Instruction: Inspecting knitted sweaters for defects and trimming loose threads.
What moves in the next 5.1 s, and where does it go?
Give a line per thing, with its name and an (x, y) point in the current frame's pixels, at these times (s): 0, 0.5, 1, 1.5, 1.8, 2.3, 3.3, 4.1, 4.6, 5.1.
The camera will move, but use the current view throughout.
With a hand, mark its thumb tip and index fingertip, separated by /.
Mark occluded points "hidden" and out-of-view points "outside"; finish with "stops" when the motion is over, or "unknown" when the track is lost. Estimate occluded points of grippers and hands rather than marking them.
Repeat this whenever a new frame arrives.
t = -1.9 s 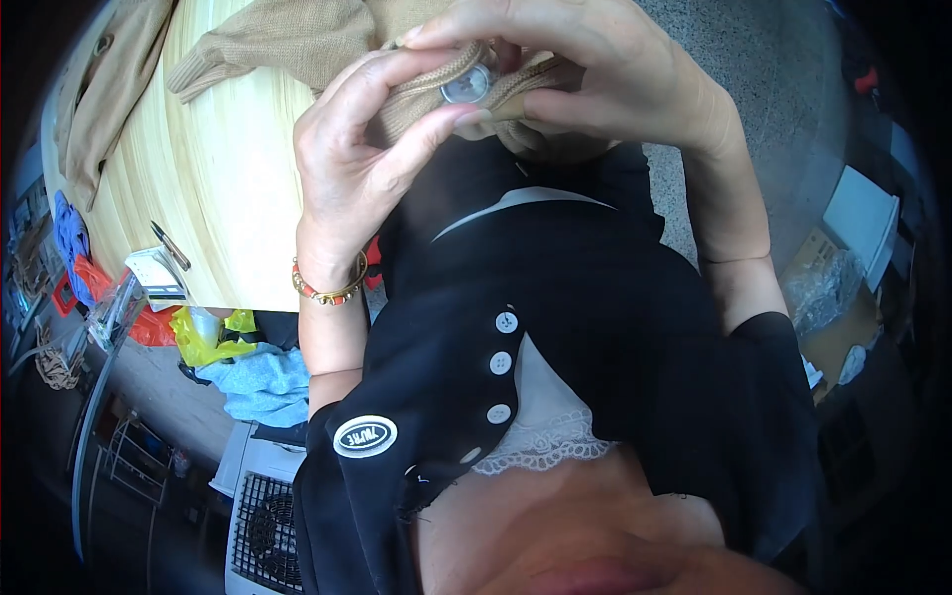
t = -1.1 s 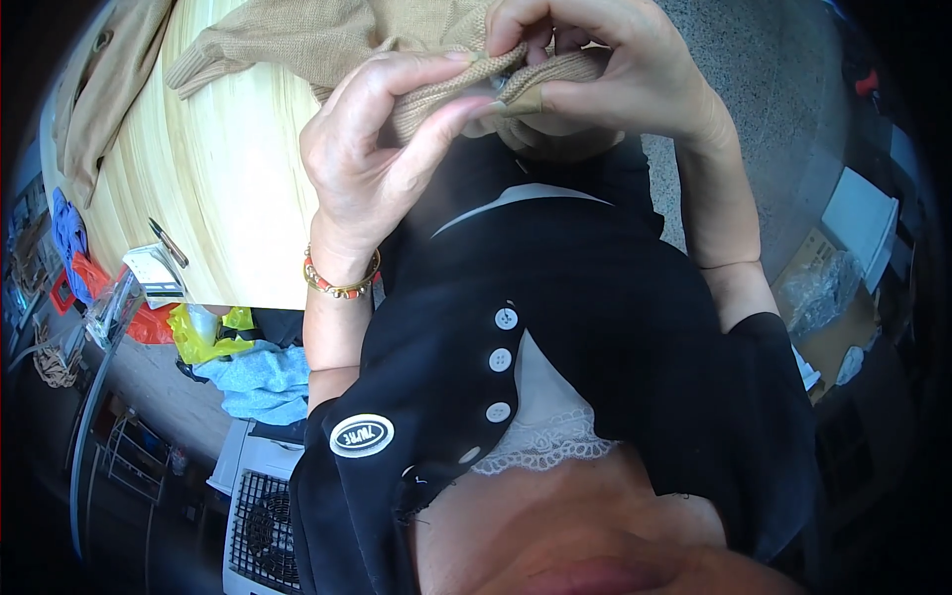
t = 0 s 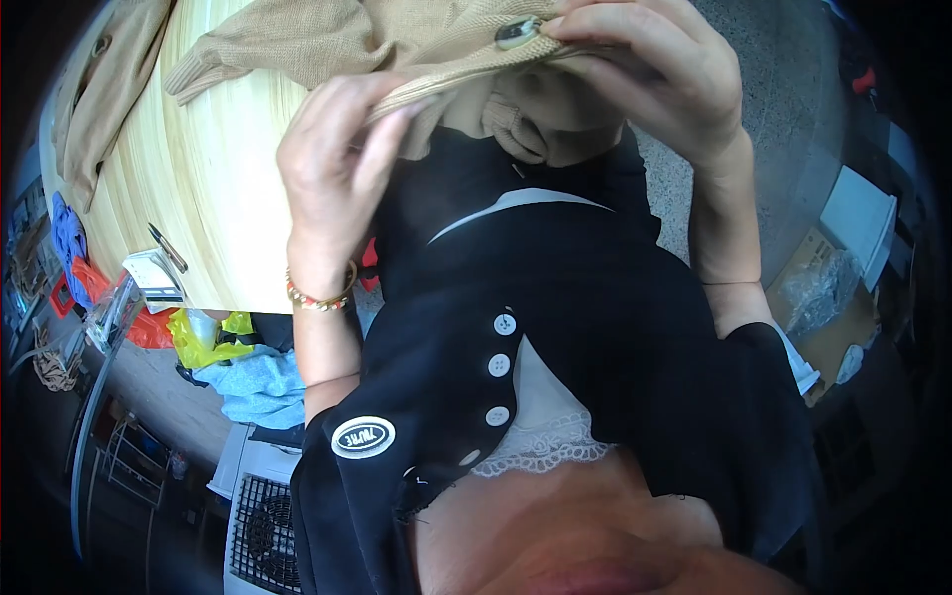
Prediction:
tan knitted cardigan: (439, 52) (445, 65) (463, 39) (453, 39) (442, 35) (434, 34) (415, 59) (422, 56) (417, 57) (425, 57)
left hand: (407, 103)/(403, 82) (378, 123)/(382, 98) (496, 101)/(494, 85) (510, 134)/(465, 55) (494, 122)/(441, 49) (496, 128)/(442, 66) (465, 148)/(439, 105) (444, 143)/(435, 120) (431, 146)/(450, 134) (421, 132)/(433, 122)
right hand: (569, 56)/(568, 22) (666, 48)/(661, 4) (540, 175)/(517, 169) (541, 159)/(554, 138) (504, 94)/(492, 56) (501, 107)/(481, 69) (499, 136)/(497, 77) (491, 121)/(497, 72) (493, 122)/(493, 92) (492, 159)/(462, 171)

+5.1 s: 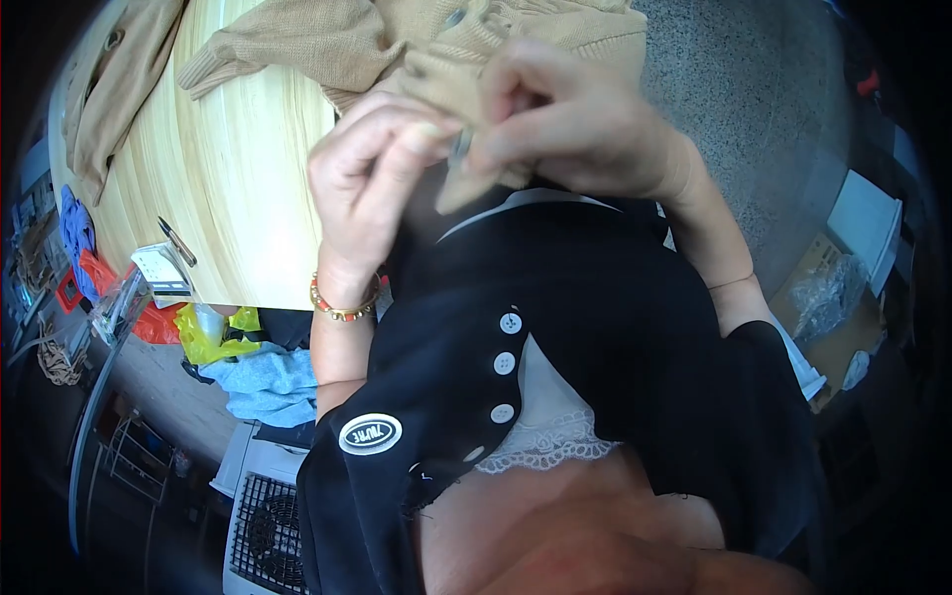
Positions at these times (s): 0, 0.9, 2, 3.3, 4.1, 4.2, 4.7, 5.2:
tan knitted cardigan: (439, 52) (451, 82) (453, 88) (464, 109) (509, 118) (505, 109) (499, 97) (414, 20)
left hand: (434, 125)/(446, 116) (497, 154)/(447, 116) (421, 75)/(425, 63) (440, 102)/(439, 58) (456, 107)/(449, 96) (451, 108)/(451, 93) (455, 73)/(453, 53) (456, 78)/(447, 55)
right hand: (503, 153)/(474, 163) (483, 77)/(475, 64) (466, 80)/(472, 53) (488, 68)/(474, 50) (485, 80)/(470, 82) (484, 78)/(462, 77) (282, 106)/(245, 105) (225, 255)/(198, 253)

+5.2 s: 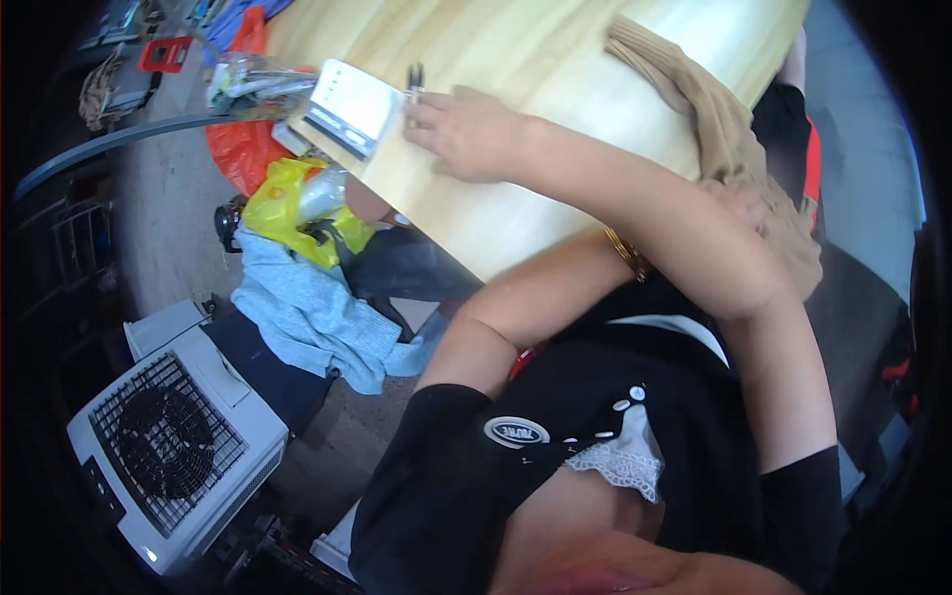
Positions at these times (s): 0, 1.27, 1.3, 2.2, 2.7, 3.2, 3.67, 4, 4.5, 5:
tan knitted cardigan: (751, 186) (741, 228) (742, 230) (733, 239) (732, 236) (733, 238) (738, 240) (730, 238) stops
metal thread snips: (415, 83) (804, 216) (807, 230) (764, 224) (771, 220) (773, 221) (776, 225) (779, 229) (773, 235) (768, 230)
left hand: (745, 242)/(745, 221) (729, 191)/(726, 186) (730, 191)/(726, 186) (727, 208)/(737, 205) (730, 209)/(737, 203) (740, 208)/(743, 198) (728, 201)/(724, 195) stops
right hand: (441, 165)/(412, 134) (819, 193)/(800, 182) (814, 203)/(796, 192) (747, 225)/(750, 197) (749, 223)/(746, 204) (751, 218)/(748, 201) (754, 220)/(759, 200) (768, 234)/(785, 206) (773, 239)/(785, 220) (771, 232)/(782, 234)

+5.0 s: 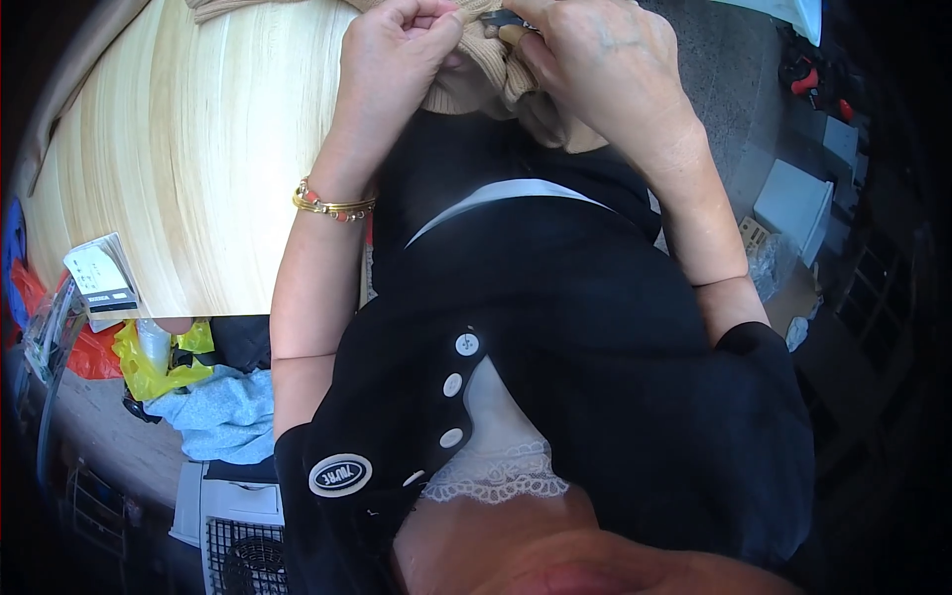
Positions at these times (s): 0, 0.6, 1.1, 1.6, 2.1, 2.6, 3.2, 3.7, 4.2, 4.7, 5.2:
tan knitted cardigan: (483, 67) (486, 68) (488, 70) (506, 56) (498, 65) (505, 54) (498, 59) (501, 56) (499, 56) (494, 59) (480, 28)
metal thread snips: (509, 21) (495, 23) (491, 24) outside (556, 23) outside outside (546, 0) (550, 4) (539, 7) (563, 17)
left hand: (451, 15)/(453, 13) (460, 12)/(465, 19) (463, 10)/(469, 19) (454, 14)/(454, 13) (456, 15)/(459, 12) (457, 15)/(457, 6) (446, 32)/(450, 20) (440, 43)/(445, 33) (457, 50)/(444, 45) (461, 52)/(450, 47) (419, 35)/(428, 18)
right hand: (519, 20)/(538, 12) (529, 21)/(536, 16) (533, 28)/(553, 24) outside (517, 27)/outside (502, 12)/outside (517, 21)/(504, 1) (515, 26)/(503, 5) (519, 28)/(502, 0) (513, 33)/(489, 4) (529, 42)/(505, 15)

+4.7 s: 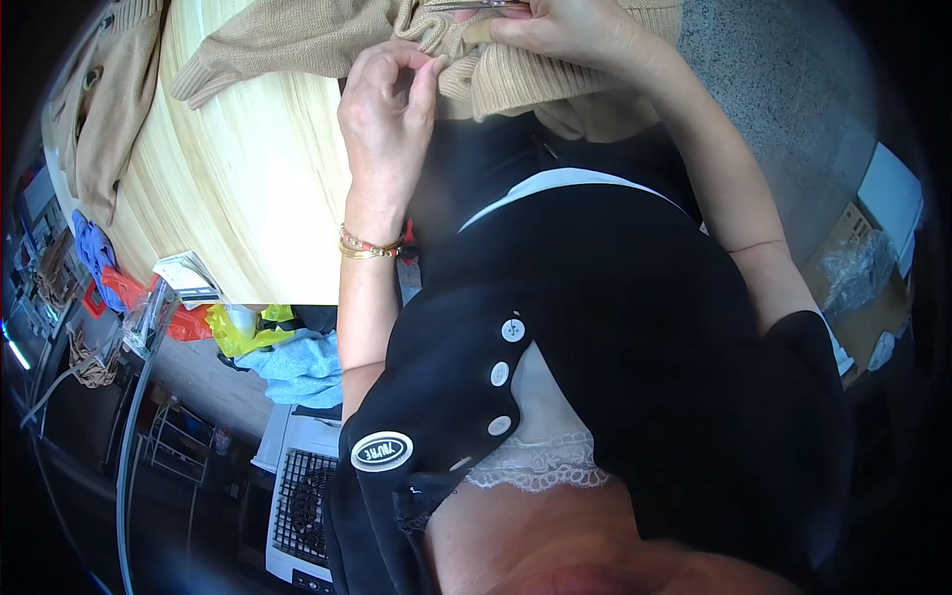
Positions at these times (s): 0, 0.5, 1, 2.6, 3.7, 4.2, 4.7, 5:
tan knitted cardigan: (476, 62) (452, 33) outside hidden hidden hidden hidden hidden
metal thread snips: (479, 6) outside (236, 93) (186, 290) stops
tan knitted cardigan: (107, 97) (107, 97) (107, 97) (107, 97) (185, 59) (207, 40) outside outside
left hand: (439, 63)/(426, 61) (374, 71)/(380, 49) (494, 75)/(490, 58) (317, 124)/(266, 98) (281, 28)/(276, 0) (262, 34)/(257, 24) unknown
right hand: (487, 30)/(453, 3) (511, 34)/(478, 9) (334, 71)/(303, 60) unknown

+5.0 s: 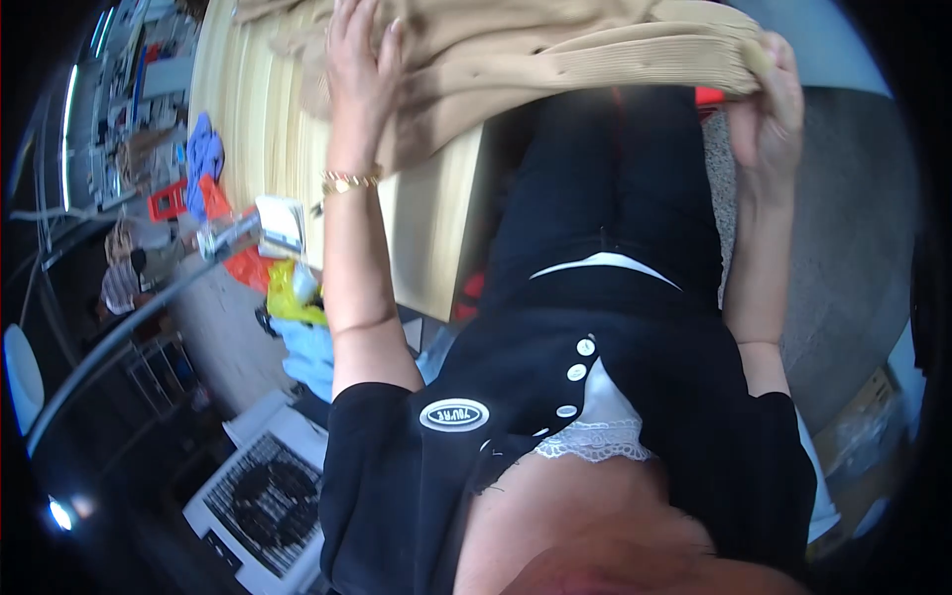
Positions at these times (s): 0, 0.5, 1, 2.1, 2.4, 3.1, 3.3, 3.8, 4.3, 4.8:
tan knitted cardigan: (506, 59) (508, 69) (705, 231) (737, 211) (783, 267) (756, 184) (723, 177) (656, 119) (620, 122) (623, 111)
left hand: (394, 26)/(381, 2) (346, 217)/(330, 202) (838, 196)/(841, 200) (737, 148)/(725, 127) (736, 187)/(733, 161) (579, 54)/(582, 55) (530, 65)/(535, 66) (578, 97)/(583, 85) (597, 123)/(608, 102) (623, 171)/(611, 109)
right hand: (758, 51)/(764, 51) (805, 91)/(777, 38) unknown

